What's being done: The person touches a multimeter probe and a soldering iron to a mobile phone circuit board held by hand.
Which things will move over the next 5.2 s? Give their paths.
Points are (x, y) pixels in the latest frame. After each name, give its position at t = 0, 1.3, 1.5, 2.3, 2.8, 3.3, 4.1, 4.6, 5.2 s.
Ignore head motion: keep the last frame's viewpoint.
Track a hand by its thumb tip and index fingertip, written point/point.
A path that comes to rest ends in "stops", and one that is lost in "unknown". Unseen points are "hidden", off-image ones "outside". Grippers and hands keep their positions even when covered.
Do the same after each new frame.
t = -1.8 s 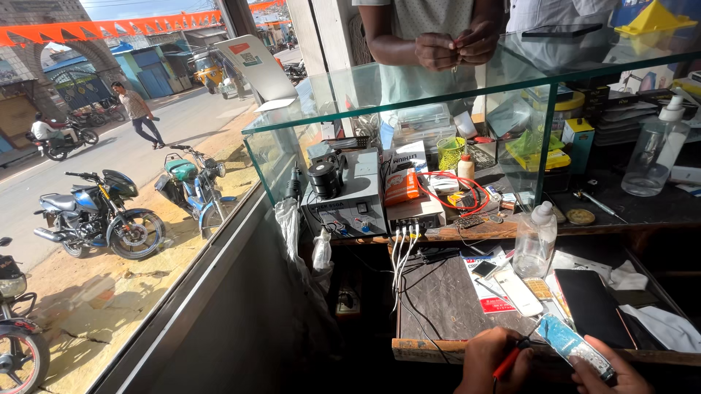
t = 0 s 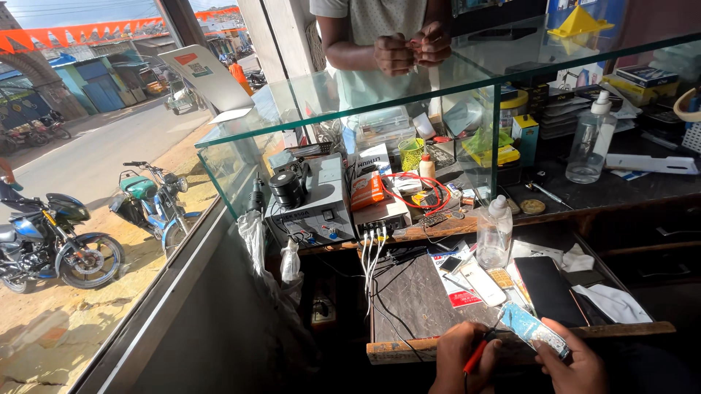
blue mobile phone circuit board: (533, 329) (537, 344) (531, 343) (535, 342) stops
red-handled soldering iron: (479, 351) (485, 376) (482, 384) (487, 386) (488, 385) (487, 385) (487, 386) stops
left hand: (496, 342)/(486, 336) (502, 374)/(492, 365) (503, 377)/(496, 364) stops
right hand: (537, 344)/(541, 324) (542, 360)/(546, 344) (536, 357)/(538, 336) (540, 355)/(542, 338) (540, 355)/(541, 337) (542, 353)/(542, 336) (540, 353)/(541, 335) (535, 352)/(539, 334) (532, 352)/(539, 333)

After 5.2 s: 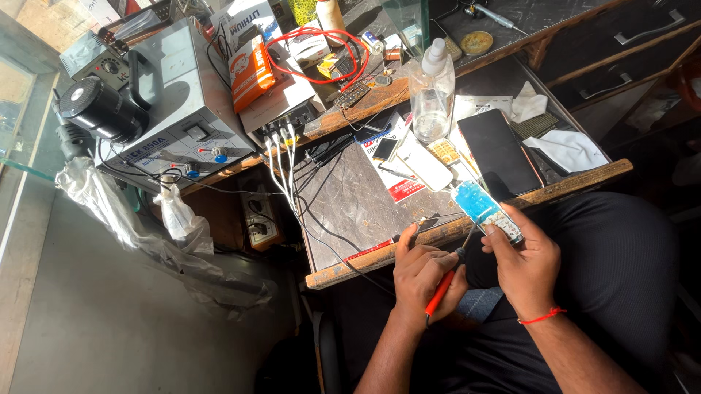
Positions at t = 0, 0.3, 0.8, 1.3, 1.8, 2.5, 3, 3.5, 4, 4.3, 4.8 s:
left hand: (459, 267)/(455, 261) (459, 268)/(456, 261) (458, 266)/(456, 260) (459, 268)/(456, 262) (467, 272)/(461, 266) (454, 248)/(445, 245) (458, 253)/(447, 249) (465, 270)/(453, 264) (466, 275)/(456, 270) (465, 280)/(458, 274) (466, 284)/(458, 276)
right hand: (488, 228)/(495, 204) (488, 228)/(495, 204) (487, 228)/(496, 204) (488, 229)/(497, 205) (494, 226)/(505, 203) (479, 208)/(482, 186) (479, 203)/(482, 183) (498, 218)/(503, 199) (497, 226)/(500, 206) stops

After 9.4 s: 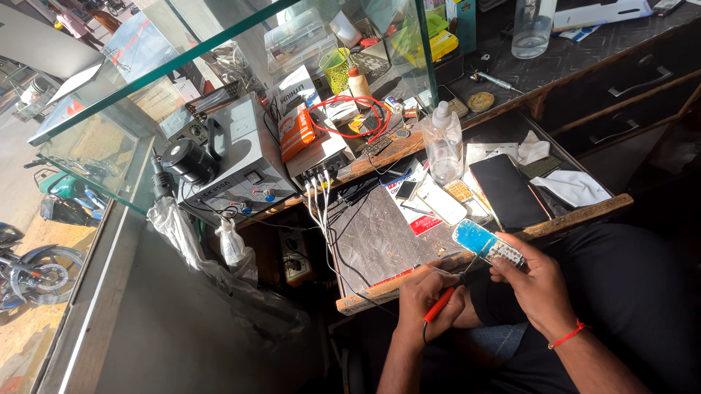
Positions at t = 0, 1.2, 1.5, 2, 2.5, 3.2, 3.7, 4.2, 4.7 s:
red-handled soldering iron: (442, 300) (441, 297) (440, 297) (440, 296) (438, 295) (441, 299) (440, 299) (440, 299) (411, 285)
left hand: (459, 291)/(454, 284) (459, 285)/(452, 282) (459, 282)/(453, 280) (458, 280)/(453, 280) (456, 281)/(449, 278) (457, 285)/(451, 283) (458, 284)/(452, 284) (458, 284)/(453, 283) (436, 269)/(426, 251)

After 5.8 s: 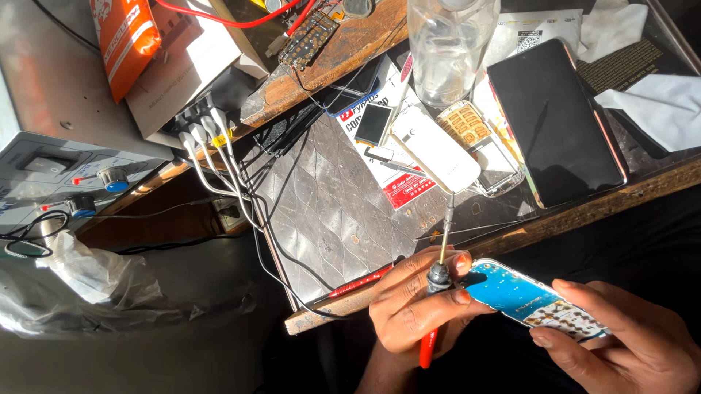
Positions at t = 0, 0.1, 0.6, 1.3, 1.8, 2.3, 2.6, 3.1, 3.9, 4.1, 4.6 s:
blue mobile phone circuit board: (535, 300) (534, 298) (536, 265) (547, 263) (540, 252) (540, 252) (542, 254) (540, 257) (584, 266) (580, 262) (568, 267)
red-handled soldering iron: (433, 323) (434, 324) (408, 335) (451, 367) (459, 365) (461, 367) (463, 369) (464, 373) (454, 361) (468, 369) (463, 367)
left hand: (505, 312)/(465, 293) (507, 310)/(465, 293) (433, 369)/(435, 298) (495, 345)/(477, 332) (501, 342)/(483, 333) (503, 342)/(487, 330) (504, 345)/(491, 335) (502, 346)/(493, 335) (500, 353)/(492, 343) (507, 355)/(502, 347) (511, 359)/(499, 354)
right hand: (544, 337)/(557, 278) (545, 337)/(557, 278) (546, 302)/(559, 247) (545, 293)/(569, 245) (536, 284)/(554, 232) (535, 285)/(554, 233) (535, 286)/(554, 234) (535, 289)/(550, 239) (598, 305)/(565, 228) (603, 302)/(556, 225) (606, 307)/(548, 243)

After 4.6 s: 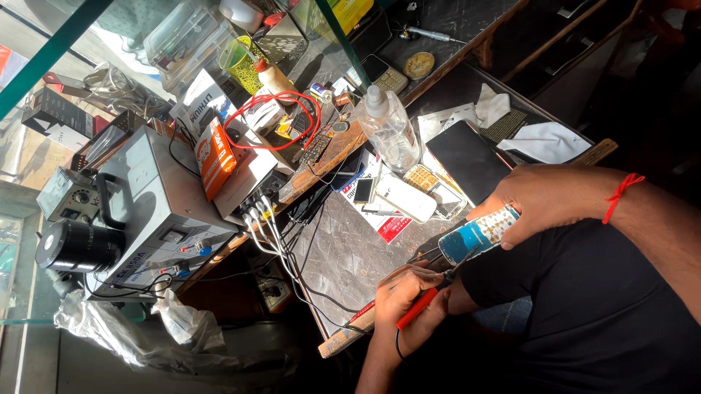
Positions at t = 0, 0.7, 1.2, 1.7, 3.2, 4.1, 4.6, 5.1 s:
red-handled soldering iron: (422, 304) (425, 303) (423, 300) (421, 295) (422, 297) (427, 300) (409, 293) (420, 307)
left hand: (451, 293)/(440, 288) (455, 292)/(440, 288) (451, 290)/(440, 282) (449, 285)/(440, 280) (453, 287)/(444, 277) (457, 294)/(443, 284) (432, 282)/(425, 275) (443, 285)/(434, 270)
right hand: (506, 249)/(467, 224) (505, 248)/(467, 222) (505, 249)/(465, 223) (506, 249)/(466, 222) (508, 248)/(465, 226) (509, 247)/(465, 226) (506, 242)/(472, 216) (485, 255)/(466, 219)

